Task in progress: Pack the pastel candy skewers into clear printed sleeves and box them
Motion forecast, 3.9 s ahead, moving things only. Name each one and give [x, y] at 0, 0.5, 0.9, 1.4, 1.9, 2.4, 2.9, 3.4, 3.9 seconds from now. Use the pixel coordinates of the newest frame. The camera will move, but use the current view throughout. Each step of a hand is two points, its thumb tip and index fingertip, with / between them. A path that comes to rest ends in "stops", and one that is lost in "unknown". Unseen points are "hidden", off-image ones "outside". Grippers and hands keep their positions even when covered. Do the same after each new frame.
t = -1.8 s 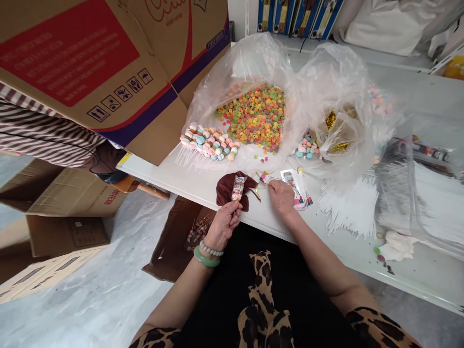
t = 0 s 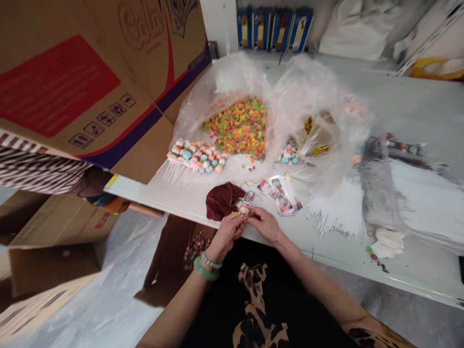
sleeved pastel candy skewer: [246, 203] [265, 233] [273, 268] [243, 229] hidden hidden hidden hidden hidden
gold twist tie: [240, 214] [243, 212] [245, 210] [249, 208] [233, 250] hidden hidden hidden hidden
clear printed sleeve: [268, 189] [268, 189] [268, 189] [268, 189] [268, 189] [274, 186] [266, 201] [215, 197] [196, 196]
left hand: [245, 213]/[243, 222] [257, 243]/[251, 250] [255, 247]/[250, 246] [245, 207]/[256, 222] [228, 257]/[220, 258] [225, 230]/[225, 233] [266, 211]/[260, 216] [219, 195]/[219, 195] [199, 192]/[199, 195]
right hand: [248, 219]/[250, 222] [255, 249]/[249, 234] [260, 242]/[255, 246] [249, 221]/[256, 225] [236, 246]/[240, 247] [282, 196]/[281, 196] [271, 199]/[266, 200] [220, 187]/[220, 192] [225, 176]/[225, 177]

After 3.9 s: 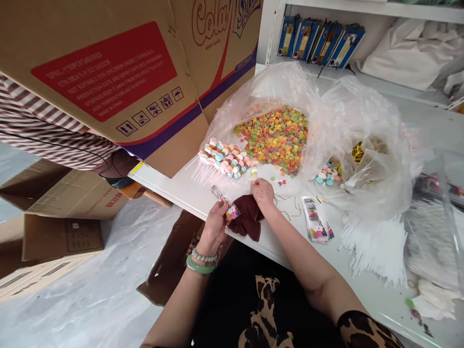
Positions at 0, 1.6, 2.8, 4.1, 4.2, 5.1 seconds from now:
clear printed sleeve: [225, 204] [263, 213] [274, 232] [275, 231] [273, 229] [268, 226]
left hand: [232, 202]/[229, 203] [270, 216]/[266, 214] [282, 238]/[279, 234] [290, 240]/[285, 239] [293, 242]/[287, 239] [291, 231]/[285, 232]

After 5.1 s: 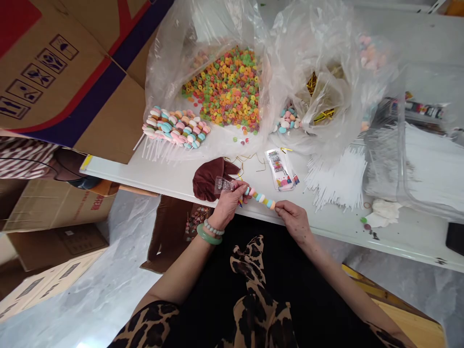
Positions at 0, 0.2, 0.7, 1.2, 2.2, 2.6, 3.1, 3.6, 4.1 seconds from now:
clear printed sleeve: [227, 186] [230, 188] [240, 194] [238, 193] [245, 190] [244, 194] [235, 192] [245, 196] [243, 189]
pastel candy skewer: [260, 198] [261, 199] [261, 200] [260, 200] [259, 202] [260, 200] [263, 182] [259, 180] [263, 176]
left hand: [249, 185]/[247, 188] [251, 186]/[251, 188] [256, 192]/[256, 188] [256, 189]/[254, 187] [255, 192]/[256, 190] [256, 189]/[256, 186] [249, 184]/[258, 177] [242, 185]/[248, 186] [254, 191]/[252, 190]
right hand: [277, 209]/[273, 210] [277, 209]/[272, 210] [275, 210]/[270, 211] [273, 211]/[270, 213] [268, 211]/[264, 213] [270, 208]/[268, 211] [258, 202]/[260, 200] [261, 204]/[264, 199] [266, 193]/[268, 195]

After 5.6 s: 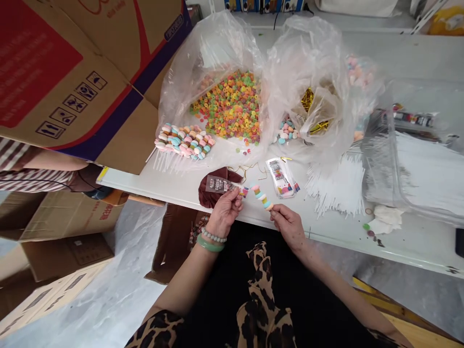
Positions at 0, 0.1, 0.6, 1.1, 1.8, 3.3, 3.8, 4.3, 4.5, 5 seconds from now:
clear printed sleeve: [225, 187] [225, 188] [228, 188] [225, 190] [228, 189] [236, 193] [233, 193] [234, 192] [231, 189] [230, 188]
right hand: [272, 212]/[268, 213] [272, 215]/[267, 216] [273, 212]/[268, 213] [273, 213]/[269, 214] [276, 212]/[270, 211] [280, 214]/[276, 216] [274, 212]/[274, 214] [276, 219]/[272, 223] [277, 217]/[273, 221] [277, 216]/[272, 219]

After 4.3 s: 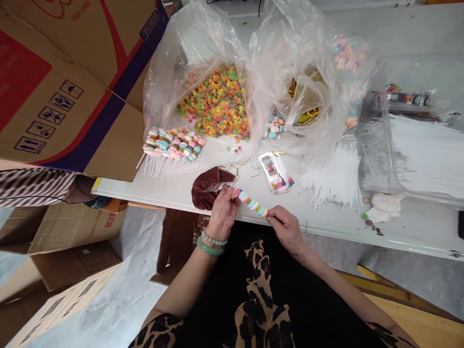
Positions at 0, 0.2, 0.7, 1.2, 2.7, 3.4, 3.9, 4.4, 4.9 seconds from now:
clear printed sleeve: [226, 191] [223, 189] [221, 188] [222, 190] [228, 187] [242, 184] [250, 183] [237, 184] [236, 188]
pastel candy skewer: [253, 204] [254, 202] [252, 203] [256, 201] [253, 199] [265, 193] [265, 198] [262, 198] [260, 196]
left hand: [233, 186]/[231, 190] [233, 186]/[231, 189] [233, 186]/[230, 189] [236, 188]/[234, 192] [234, 186]/[235, 188] [245, 187]/[246, 187] [256, 189]/[255, 189] [252, 185]/[252, 185] [255, 189]/[252, 184]
right hand: [269, 217]/[266, 220] [271, 214]/[267, 218] [271, 213]/[266, 216] [267, 215]/[268, 217] [271, 211]/[266, 215] [283, 203]/[280, 206] [279, 206]/[275, 208] [278, 208]/[273, 209] [276, 208]/[271, 211]

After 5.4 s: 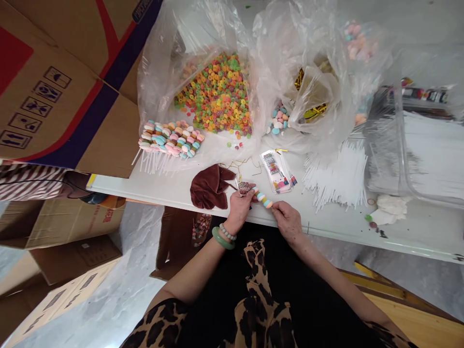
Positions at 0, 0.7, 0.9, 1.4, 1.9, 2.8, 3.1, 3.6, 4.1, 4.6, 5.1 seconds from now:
clear printed sleeve: [246, 189] [244, 186] [231, 185] [242, 195] [250, 193] [240, 192] [240, 191] [232, 185] [231, 185] [228, 182] [229, 180]
pastel candy skewer: [262, 199] [262, 199] [271, 190] [264, 180] [275, 178] [269, 177] [266, 176] [265, 176] [264, 175] [261, 197] [260, 196]
maroon cloth: [210, 187] [210, 187] [210, 187] [210, 187] [211, 185] [206, 199] stops
left hand: [257, 189]/[255, 186] [260, 188]/[258, 185] [247, 182]/[248, 180] [255, 189]/[260, 190] [204, 196]/[201, 190] [248, 200]/[250, 195] [257, 204]/[254, 200] [246, 193]/[241, 192] [245, 188]/[242, 189] [234, 181]/[235, 186] [240, 182]/[240, 187]
right hand: [274, 208]/[272, 211] [272, 208]/[270, 212] [276, 204]/[277, 207] [263, 202]/[271, 203] [270, 198]/[279, 197] [263, 201]/[272, 197] [263, 197]/[272, 194] [266, 194]/[272, 196] [269, 192]/[273, 195] [273, 212]/[271, 216] [278, 210]/[271, 210]

